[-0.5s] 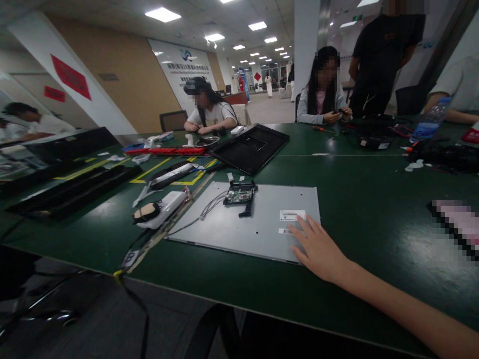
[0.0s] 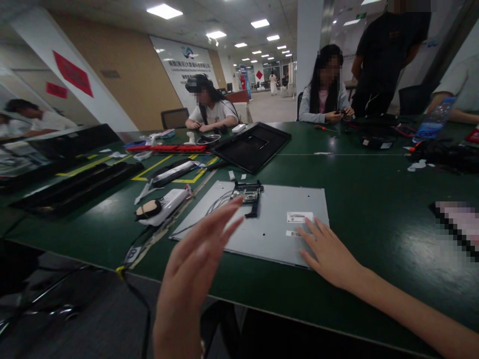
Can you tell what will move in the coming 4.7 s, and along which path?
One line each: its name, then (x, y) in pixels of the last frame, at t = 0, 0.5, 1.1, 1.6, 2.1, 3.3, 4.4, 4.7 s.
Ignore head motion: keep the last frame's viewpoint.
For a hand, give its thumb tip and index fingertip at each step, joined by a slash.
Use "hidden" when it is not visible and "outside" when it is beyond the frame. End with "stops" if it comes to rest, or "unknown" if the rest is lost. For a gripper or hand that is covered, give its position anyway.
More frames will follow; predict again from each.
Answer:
gray LCD panel: (257, 219) (265, 223) (290, 234) (322, 241) (328, 236) stops
circuit board in black bracket: (247, 196) (247, 196) (247, 196) (247, 196) (247, 196) (315, 218) (320, 225) (320, 225)
left hand: (215, 229)/(231, 206) (205, 194)/(205, 194) (224, 201)/(225, 197) (240, 209)/(242, 211) (243, 206)/(245, 203) (304, 231)/(305, 190) (269, 203)/(263, 189) (267, 206)/(260, 191)
right hand: (301, 252)/(297, 230) (334, 210)/(331, 199) (379, 216)/(371, 204) (389, 236)/(386, 217) unknown

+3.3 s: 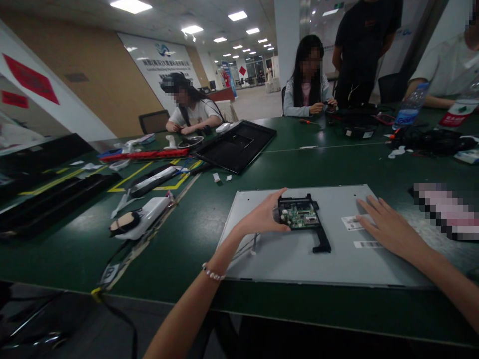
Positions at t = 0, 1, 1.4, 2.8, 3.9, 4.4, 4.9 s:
circuit board in black bracket: (299, 216) (308, 222) (308, 222) (314, 228) (315, 226) stops
short white tape piece: (229, 177) (229, 177) (229, 177) hidden (319, 198) stops
left hand: (289, 231)/(288, 189) (253, 206)/(247, 191) (252, 209)/(245, 193) (228, 182)/(230, 179) (311, 203)/(313, 206) (315, 208)/(314, 210) (315, 206)/(317, 209)
right hand: (359, 219)/(359, 202) (366, 222)/(364, 202) (362, 219)/(361, 200) (334, 219)/(330, 192) (328, 236)/(325, 195) stops

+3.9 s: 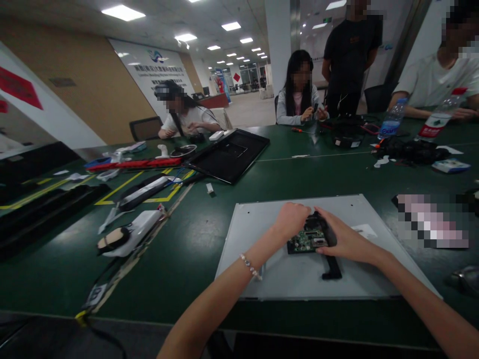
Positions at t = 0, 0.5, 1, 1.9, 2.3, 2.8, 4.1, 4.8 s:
long white tape strip: (210, 187) (210, 187) (210, 187) (210, 187) (209, 187) (209, 187) (268, 243) (272, 246)
left hand: (304, 216)/(306, 218) (308, 220)/(307, 222) (308, 218)/(310, 221) (288, 205)/(291, 202) (223, 195)/(224, 186) (215, 191)/(217, 190) (263, 254)/(273, 249) (267, 253)/(271, 246)
right hand: (320, 249)/(316, 208) (320, 249)/(317, 207) (320, 250)/(317, 208) (321, 250)/(318, 209) (321, 243)/(318, 208) (325, 229)/(319, 206) (282, 256)/(266, 243) (281, 252)/(268, 243)

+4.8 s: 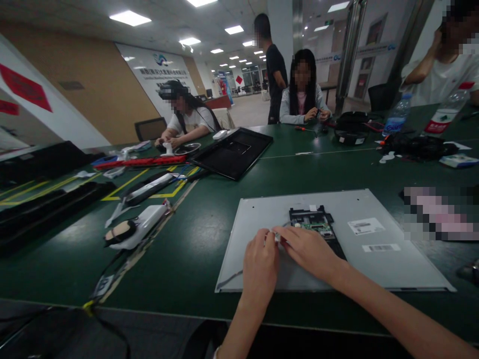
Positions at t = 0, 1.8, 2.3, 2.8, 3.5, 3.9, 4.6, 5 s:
gray LCD panel: (316, 238) (316, 238) (316, 238) (316, 238) (316, 237) (316, 237) (307, 236) (296, 237)
long white tape strip: (277, 236) (279, 248) (279, 247) (280, 246) (273, 243) stops
left hand: (271, 244)/(276, 237) (272, 254)/(279, 244) (273, 253)/(280, 243) (271, 251)/(277, 239) (232, 249)/(227, 233) (232, 248)/(226, 233) (221, 251)/(208, 237) (219, 252)/(206, 239)

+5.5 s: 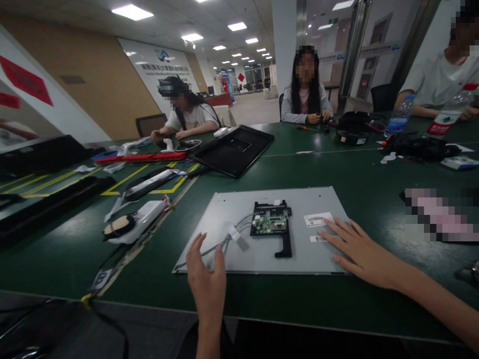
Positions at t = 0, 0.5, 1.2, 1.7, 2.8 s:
gray LCD panel: (271, 228) (247, 225) (238, 226) stops
circuit board in black bracket: (269, 221) (269, 221) (236, 216) (226, 202) (221, 203)
left hand: (219, 248)/(207, 235) (219, 249)/(208, 234) (252, 249)/(253, 224) (240, 219)/(239, 203) (228, 189)/(232, 184)
right hand: (334, 260)/(319, 235) (298, 256)/(287, 233) unknown

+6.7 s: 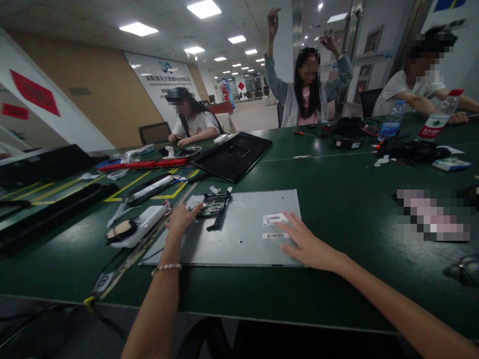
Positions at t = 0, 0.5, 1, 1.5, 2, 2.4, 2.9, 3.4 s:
gray LCD panel: (234, 227) (238, 228) (247, 231) (265, 233) (270, 234) (290, 236) (306, 238) (312, 239)
right hand: (282, 246)/(276, 223) (305, 202)/(301, 195) (315, 198)/(313, 194) (325, 195)/(323, 189) (337, 190)/(335, 186) (343, 193)/(343, 188) (358, 194)/(365, 187) (361, 197)/(368, 188)

